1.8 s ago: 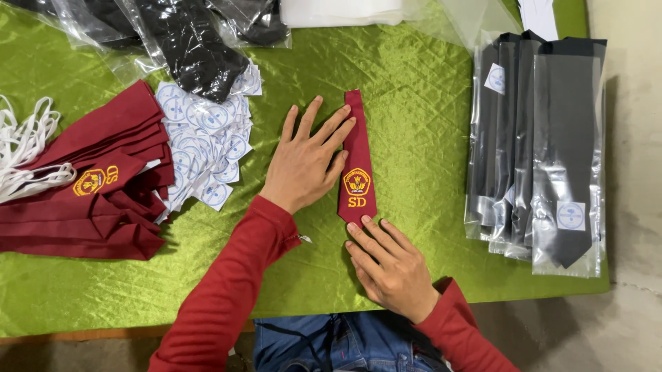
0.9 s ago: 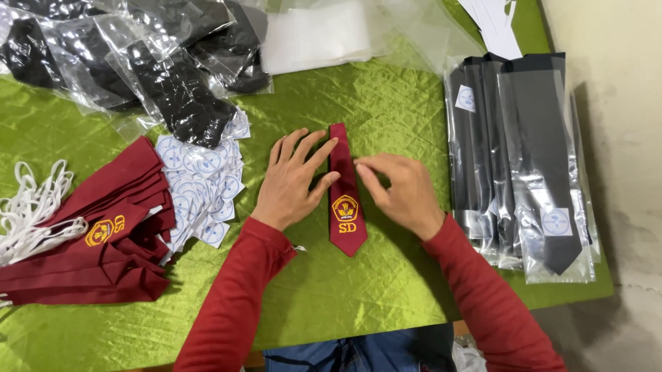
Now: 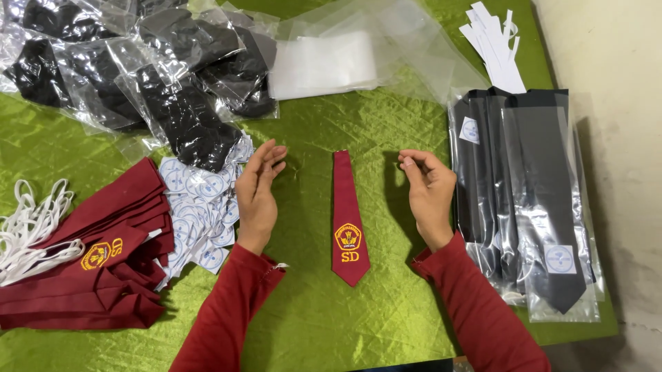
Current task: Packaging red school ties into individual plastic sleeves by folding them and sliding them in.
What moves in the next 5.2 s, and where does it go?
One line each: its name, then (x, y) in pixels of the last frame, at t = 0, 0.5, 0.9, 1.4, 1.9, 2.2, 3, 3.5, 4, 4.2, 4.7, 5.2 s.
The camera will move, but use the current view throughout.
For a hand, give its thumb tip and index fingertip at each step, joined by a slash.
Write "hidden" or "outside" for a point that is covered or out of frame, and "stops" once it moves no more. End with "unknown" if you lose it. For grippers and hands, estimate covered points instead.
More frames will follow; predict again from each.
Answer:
clear plastic sleeve: hidden hidden (327, 59) (332, 79) (335, 124) (322, 162) (347, 111) (341, 102) (334, 98) (336, 99) (329, 96) (327, 84)
left hand: (268, 166)/(277, 143) (306, 143)/(312, 133) (352, 77)/(352, 73) (316, 104)/(318, 105) (286, 68)/(295, 71) (244, 4)/(253, 6) (339, 174)/(330, 155) (312, 160)/(321, 156) (324, 156)/(320, 161) (326, 159)/(322, 163) (327, 159)/(321, 162) (320, 142)/(320, 137)
right hand: (406, 160)/(400, 151) (419, 155)/(417, 145) (416, 154)/(413, 145) (396, 161)/(400, 144) (362, 168)/(361, 164) (372, 212)/(366, 214) (367, 154)/(364, 159) (368, 150)/(370, 134) (347, 162)/(356, 150) (344, 161)/(354, 151) (355, 149)/(362, 148) (351, 129)/(359, 134)

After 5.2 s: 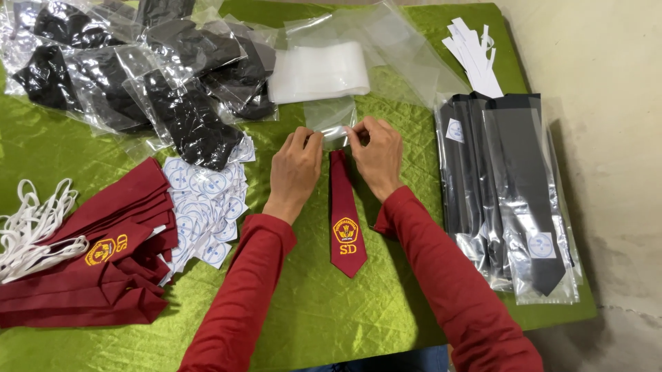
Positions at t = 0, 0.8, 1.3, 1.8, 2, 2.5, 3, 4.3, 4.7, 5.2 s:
clear plastic sleeve: (326, 89) (326, 91) (324, 92) (326, 100) (330, 105) (335, 116) (334, 117) (337, 130) (336, 138) (335, 156)
left hand: (319, 143)/(318, 139) (321, 150)/(325, 141) (319, 157)/(322, 146) (315, 170)/(322, 161) (314, 175)/(323, 168) (314, 192)/(320, 192) (315, 197)/(320, 200) (394, 331)/(367, 285) (392, 327)/(370, 288) (390, 326)/(370, 288)
right hand: (348, 130)/(356, 135) (348, 142)/(354, 141) (352, 155)/(356, 152) (357, 168)/(360, 166) (358, 173)/(362, 172) (361, 189)/(364, 190) (362, 193)/(365, 194) (360, 204)/(366, 203) (363, 215)/(368, 212) (368, 235)/(372, 233)

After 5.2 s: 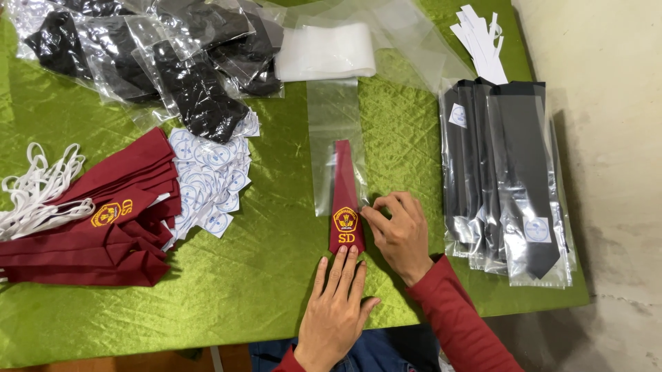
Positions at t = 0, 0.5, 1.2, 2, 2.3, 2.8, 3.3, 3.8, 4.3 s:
red school tie with SD emblem: (344, 207) (347, 217) (345, 201) stops
clear plastic sleeve: (336, 132) (339, 154) (330, 145) (334, 156) (338, 163) (342, 166) (338, 171) stops
left hand: (382, 299)/(364, 262) (362, 288)/(354, 265) (377, 289)/(357, 244) (385, 301)/(365, 261) (385, 302)/(364, 260) (385, 303)/(366, 259) (387, 306)/(371, 256) (365, 300)/(361, 283) (345, 276)/(340, 255)
right hand: (365, 213)/(369, 210) (368, 232)/(372, 229) (366, 213)/(373, 208) (367, 230)/(372, 227) (370, 242)/(375, 241) (370, 252)/(371, 246) (377, 253)/(376, 249) stops

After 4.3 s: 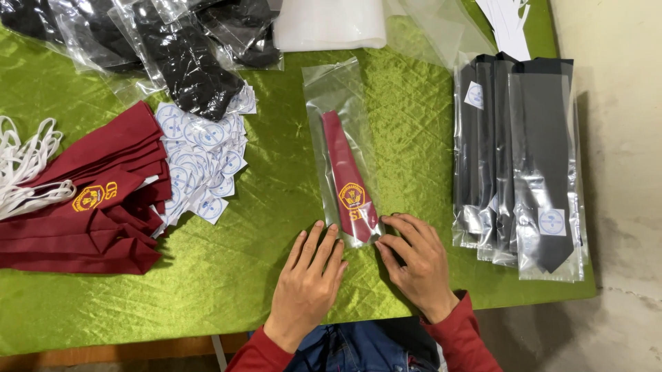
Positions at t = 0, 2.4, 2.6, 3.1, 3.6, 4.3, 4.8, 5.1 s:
red school tie with SD emblem: (346, 181) (404, 101) (379, 118) (357, 151) (353, 153) (351, 156) (361, 130) (350, 169)
clear plastic sleeve: (341, 153) (405, 98) (377, 108) (354, 158) (351, 154) (349, 154) (365, 128) (350, 169)
left hand: (346, 264)/(342, 242) outside (385, 111)/(374, 52) (354, 248)/(341, 214) (347, 243)/(312, 204) (348, 244)/(306, 203) (309, 241)/(313, 240) (318, 256)/(327, 254)
right hand: (377, 244)/(382, 238) outside outside/(414, 12) (370, 71)/(368, 76) (368, 72)/(367, 80) (364, 70)/(361, 79) (403, 41)/(398, 45) (420, 41)/(372, 49)

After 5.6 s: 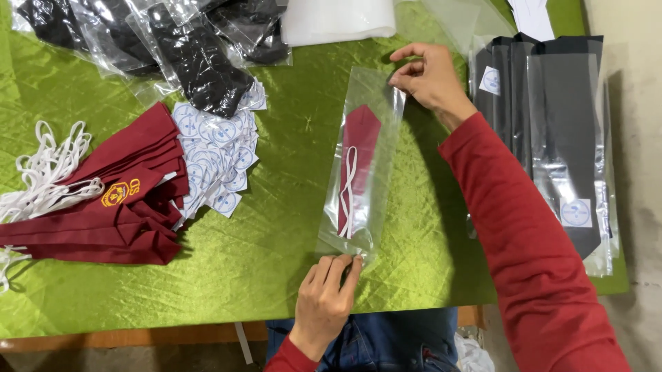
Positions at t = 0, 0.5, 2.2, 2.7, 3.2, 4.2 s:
red school tie with SD emblem: (357, 165) (367, 165) outside (609, 146) (577, 178) (577, 178)
clear plastic sleeve: (362, 163) (372, 162) (644, 148) (600, 148) (571, 187) (571, 187)
left hand: (351, 265)/(357, 259) (349, 269)/(352, 264) (571, 270)/(580, 277) (562, 259)/(559, 277) (449, 236)/(458, 246) (126, 154)/(109, 135)
right hand: (393, 82)/(391, 62) (406, 63)/(403, 44) unknown

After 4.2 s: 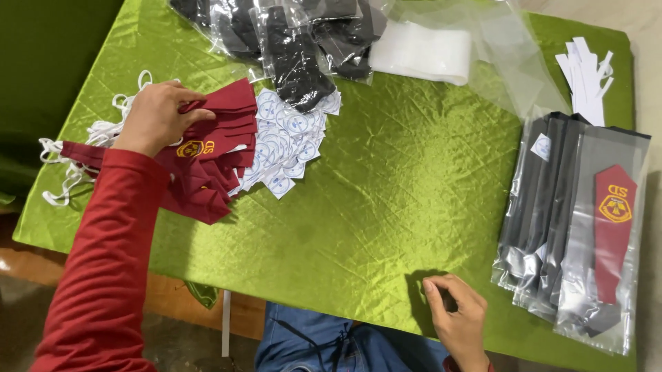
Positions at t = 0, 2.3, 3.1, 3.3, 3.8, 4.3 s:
bundle of red ties with white loops: (191, 124) outside (161, 105) (167, 104) (168, 102) (150, 39)
small bundle of red ties: hidden (188, 97) (165, 113) (161, 116) (152, 121) (146, 87)
left hand: (211, 116)/(201, 97) (167, 19)/(171, 20) (104, 49)/(81, 74) (117, 67)/(85, 59) (153, 67)/(101, 75) (121, 2)/outside
right hand: (425, 282)/(423, 285) (407, 279)/(410, 273) (413, 274)/(412, 274) (415, 274)/(414, 274) stops

